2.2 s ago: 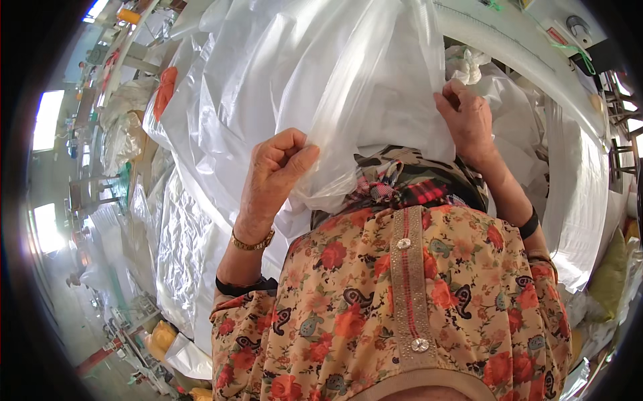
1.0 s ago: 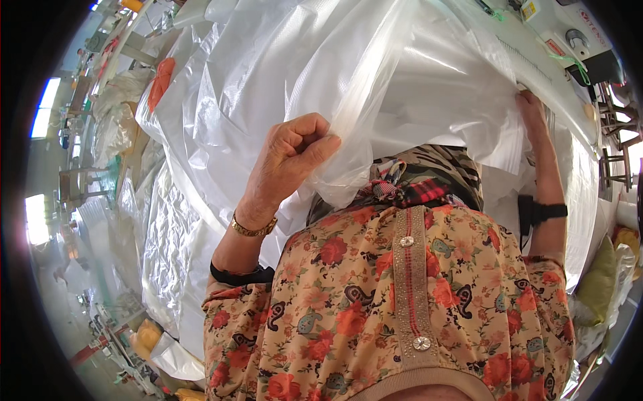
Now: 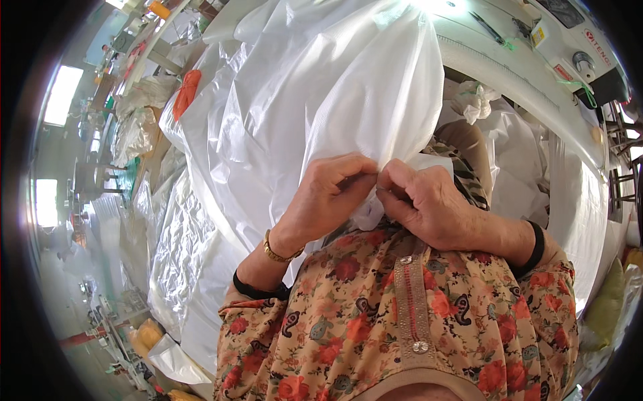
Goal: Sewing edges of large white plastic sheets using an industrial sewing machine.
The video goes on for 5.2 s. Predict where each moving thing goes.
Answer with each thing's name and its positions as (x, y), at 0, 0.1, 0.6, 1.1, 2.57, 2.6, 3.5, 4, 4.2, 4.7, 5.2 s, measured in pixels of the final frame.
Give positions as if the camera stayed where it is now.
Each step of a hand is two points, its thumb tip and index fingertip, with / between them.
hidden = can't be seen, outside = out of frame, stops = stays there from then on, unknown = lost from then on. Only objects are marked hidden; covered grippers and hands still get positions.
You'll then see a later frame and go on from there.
large white plastic sheet: (327, 100) (328, 98) (340, 74) (315, 65) (318, 83) (320, 82) (314, 73) (311, 72) (312, 69) (314, 86) (322, 75)
left hand: (372, 174)/(372, 177) (371, 169)/(364, 186) (315, 135)/(312, 144) (353, 181)/(350, 180) (417, 190)/(410, 188) (415, 190)/(409, 188) (408, 139)/(401, 138) (411, 122)/(402, 125) (408, 129)/(399, 130) (397, 134)/(388, 135) (404, 145)/(401, 145)
right hand: (386, 197)/(391, 187) (383, 198)/(387, 184) (402, 95)/(425, 63) (322, 128)/(318, 111) (436, 14)/(434, 14) (435, 17)/(433, 18) (433, 21)/(430, 19) (428, 32)/(442, 27) (430, 81)/(429, 80) (391, 139)/(381, 142) (428, 23)/(439, 22)

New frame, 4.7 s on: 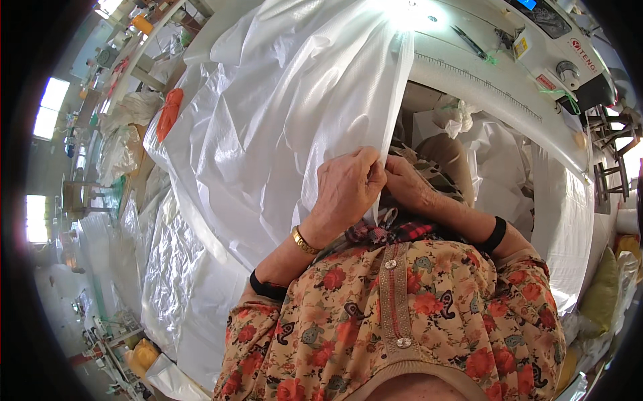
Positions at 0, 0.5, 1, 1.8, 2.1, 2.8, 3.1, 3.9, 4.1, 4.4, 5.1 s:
large white plastic sheet: (296, 115) (303, 103) (306, 97) (305, 88) (303, 86) (307, 97) (315, 97) (299, 94) (307, 100) (313, 104) (307, 116)
left hand: (380, 163)/(371, 165) (388, 175)/(384, 175) (406, 171)/(402, 172) (390, 159)/(383, 160) (393, 126)/(385, 128) (338, 197)/(323, 172) (275, 210)/(277, 204) (241, 213)/(255, 209) (240, 205)/(254, 207) (211, 164)/(209, 183) (344, 181)/(339, 179)
right hand: (374, 165)/(364, 167) (410, 41)/(420, 40) (416, 25)/(416, 26) (418, 49)/(414, 48) (416, 32)/(411, 31) (390, 174)/(384, 158) (429, 150)/(437, 159) (361, 168)/(340, 165) (347, 181)/(329, 183) (369, 182)/(355, 195) (371, 200)/(374, 194)

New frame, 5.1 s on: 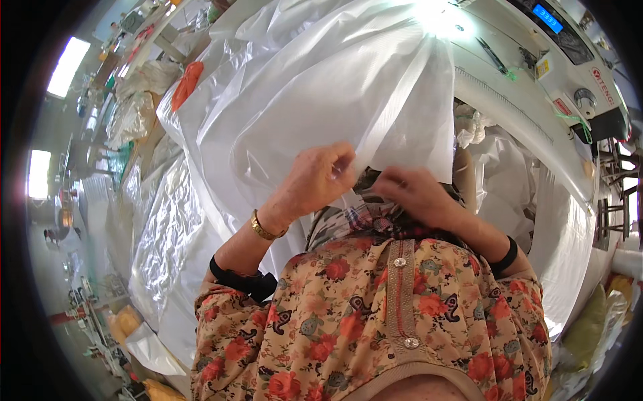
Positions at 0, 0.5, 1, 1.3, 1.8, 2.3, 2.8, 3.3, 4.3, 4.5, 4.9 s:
large white plastic sheet: (327, 100) (325, 93) (328, 111) (327, 114) (332, 114) (321, 113) (331, 112) (328, 116) (310, 121) (311, 109) (329, 59)
left hand: (354, 169)/(348, 166) (346, 125)/(338, 125) (325, 177)/(328, 174) (348, 192)/(355, 185) (373, 174)/(370, 179) (365, 167)/(363, 175) (361, 164)/(359, 174) (372, 172)/(369, 178) (394, 138)/(398, 146) (372, 123)/(365, 134) (432, 105)/(416, 102)
right hand: (376, 192)/(381, 188) (438, 113)/(430, 109) (369, 229)/(373, 220) (363, 222)/(375, 213) (363, 232)/(362, 222) (381, 172)/(377, 185) (361, 179)/(361, 178) (438, 168)/(446, 163) (405, 166)/(397, 152) (430, 127)/(432, 113) (322, 85)/(323, 88)

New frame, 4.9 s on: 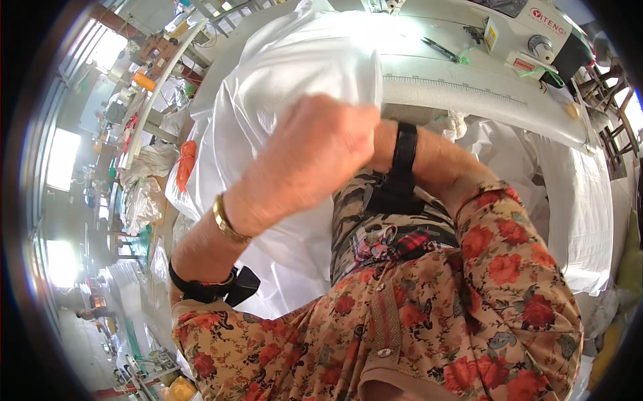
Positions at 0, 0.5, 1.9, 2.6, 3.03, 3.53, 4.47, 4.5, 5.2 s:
large white plastic sheet: (281, 115) (270, 140) (294, 136) (296, 138) (280, 144) (287, 160) (281, 141) (278, 139) (283, 129)
left hand: (367, 124)/(352, 128) (369, 204)/(368, 198) (389, 186)/(381, 191) (394, 188)/(387, 194) (389, 183)/(385, 189) (402, 181)/(397, 185) (395, 182)/(388, 188) (395, 181)/(387, 187) (378, 187)/(372, 191)
right hand: (291, 136)/(294, 138) (371, 141)/(367, 144) (378, 39)/(390, 32) (389, 39)/(390, 36) (386, 40)/(385, 34) (395, 27)/(399, 29) (386, 48)/(388, 44) (386, 49)/(389, 46) (378, 59)/(376, 59)

